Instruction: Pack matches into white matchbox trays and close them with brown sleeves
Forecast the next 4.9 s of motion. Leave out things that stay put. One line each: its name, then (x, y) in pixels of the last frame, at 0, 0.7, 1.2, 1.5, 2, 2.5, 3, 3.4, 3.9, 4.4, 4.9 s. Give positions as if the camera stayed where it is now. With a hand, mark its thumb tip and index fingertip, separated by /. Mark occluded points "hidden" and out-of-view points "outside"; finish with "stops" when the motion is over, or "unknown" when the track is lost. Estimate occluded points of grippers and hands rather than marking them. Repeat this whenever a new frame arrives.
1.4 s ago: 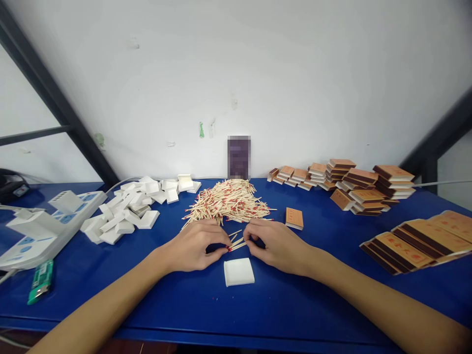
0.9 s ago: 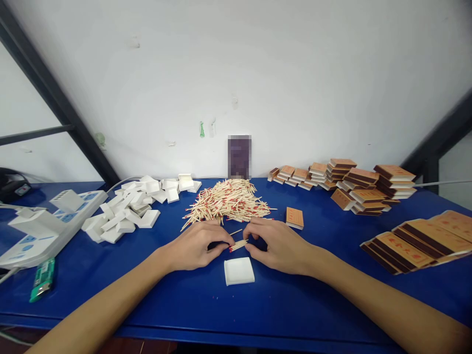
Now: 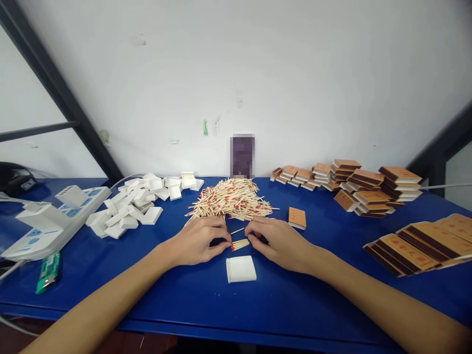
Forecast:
left hand: (230, 244)/(231, 246) (226, 236)/(231, 236) (226, 231)/(229, 222) (236, 233)/(230, 220) (230, 231)/(230, 221) (228, 235)/(232, 227) (225, 232)/(229, 224) (227, 234)/(231, 230) (224, 235)/(230, 237) (224, 239)/(231, 239) (224, 240)/(234, 240)
right hand: (253, 236)/(250, 242) (249, 247)/(252, 249) (256, 228)/(249, 225) (253, 226)/(244, 219) (251, 228)/(245, 225) (249, 229)/(245, 230) (246, 229)/(249, 229) (244, 232)/(242, 234) (250, 237)/(247, 237) (255, 235)/(248, 237) (255, 235)/(248, 240)

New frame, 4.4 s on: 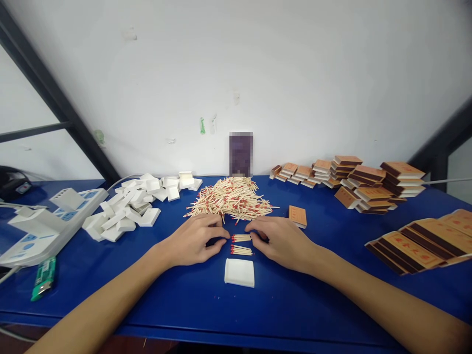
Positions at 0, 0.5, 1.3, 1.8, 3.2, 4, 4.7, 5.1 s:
small bunch of red-tipped matches: (241, 251) (241, 251) (241, 251) (241, 251) (234, 242) (236, 241) (236, 274) (235, 272)
left hand: (223, 240)/(230, 240) (223, 241)/(233, 241) (223, 239)/(233, 241) (224, 239)/(237, 235) (232, 245)/(231, 244) (229, 241)/(230, 241) (227, 239)/(224, 243) (231, 246)/(235, 237)
right hand: (254, 235)/(247, 237) (255, 235)/(247, 240) (249, 240)/(245, 247) (247, 260)/(241, 248) (240, 244)/(237, 249) (243, 244)/(238, 249) (248, 274)/(250, 287) (244, 274)/(246, 284)

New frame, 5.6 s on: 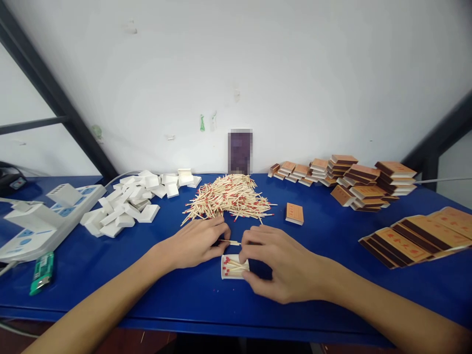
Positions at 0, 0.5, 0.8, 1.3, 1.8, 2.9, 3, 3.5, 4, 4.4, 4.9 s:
white matchbox tray: (235, 267) (236, 268) (241, 260) (236, 257) (234, 259) (238, 275) stops
small bunch of red-tipped matches: (235, 266) (234, 268) (240, 261) (235, 258) (234, 258) (237, 278) stops
left hand: (227, 243)/(225, 243) (214, 250)/(216, 251) (207, 251)/(208, 251) (215, 253)/(219, 253) (224, 262)/(227, 259) (217, 224)/(227, 224) (217, 226)/(228, 227) (214, 223)/(221, 229) (222, 232)/(228, 234) (229, 240)/(242, 237) (224, 243)/(239, 245)
right hand: (246, 271)/(247, 269) (245, 274)/(241, 263) (252, 273)/(250, 259) (249, 268)/(245, 252) (245, 272)/(236, 253) (248, 295)/(245, 283) (243, 282)/(239, 268) (259, 226)/(247, 218) (251, 233)/(239, 228) (257, 229)/(250, 230) (245, 232)/(250, 230)

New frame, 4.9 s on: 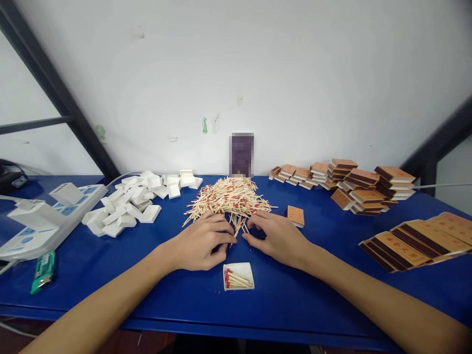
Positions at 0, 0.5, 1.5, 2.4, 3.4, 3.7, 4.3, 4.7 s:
small bunch of red-tipped matches: (237, 234) (240, 238) (235, 240) (230, 242) (239, 247) stops
left hand: (225, 245)/(240, 247) (230, 250)/(237, 254) (228, 232)/(235, 232) (228, 222)/(231, 227) (227, 237)/(229, 238) (224, 235)/(221, 236) (216, 232)/(241, 223) (229, 232)/(238, 231)
right hand: (246, 235)/(251, 232) (256, 232)/(259, 237) (249, 241)/(248, 243) (231, 251)/(237, 247) (241, 249)/(239, 242) (242, 248)/(243, 250) (250, 244)/(247, 248) (250, 249)/(249, 247)

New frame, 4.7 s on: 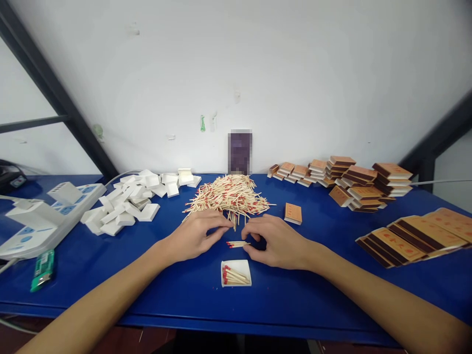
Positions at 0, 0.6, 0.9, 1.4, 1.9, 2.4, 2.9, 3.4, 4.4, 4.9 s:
left hand: (227, 229)/(236, 228) (226, 238)/(235, 241) (224, 230)/(231, 233) (223, 239)/(228, 239) (222, 245)/(232, 241) (225, 240)/(235, 243) (220, 229)/(225, 230) (221, 230)/(234, 222) (224, 233)/(235, 226) (225, 234)/(233, 232)
right hand: (248, 246)/(247, 244) (247, 244)/(250, 247) (247, 243)/(241, 239) (255, 240)/(244, 238) (251, 241)/(242, 240) (250, 230)/(238, 225) (245, 232)/(230, 222) (246, 232)/(231, 222) (241, 231)/(243, 230) (248, 231)/(245, 234)

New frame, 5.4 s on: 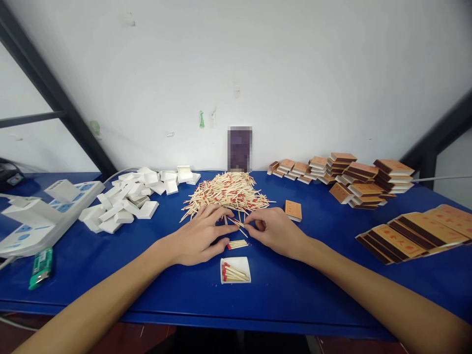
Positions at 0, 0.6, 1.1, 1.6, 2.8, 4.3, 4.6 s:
left hand: (227, 240)/(243, 231) (228, 237)/(239, 226) (225, 233)/(236, 221) (224, 232)/(236, 227) (226, 234)/(238, 232) (223, 247)/(232, 236) (223, 244)/(232, 236)
right hand: (247, 226)/(245, 230) (245, 229)/(245, 229) (247, 229)/(241, 229) (246, 235)/(239, 235) (260, 235)/(256, 235) (252, 234)/(247, 236) (249, 233)/(246, 237)

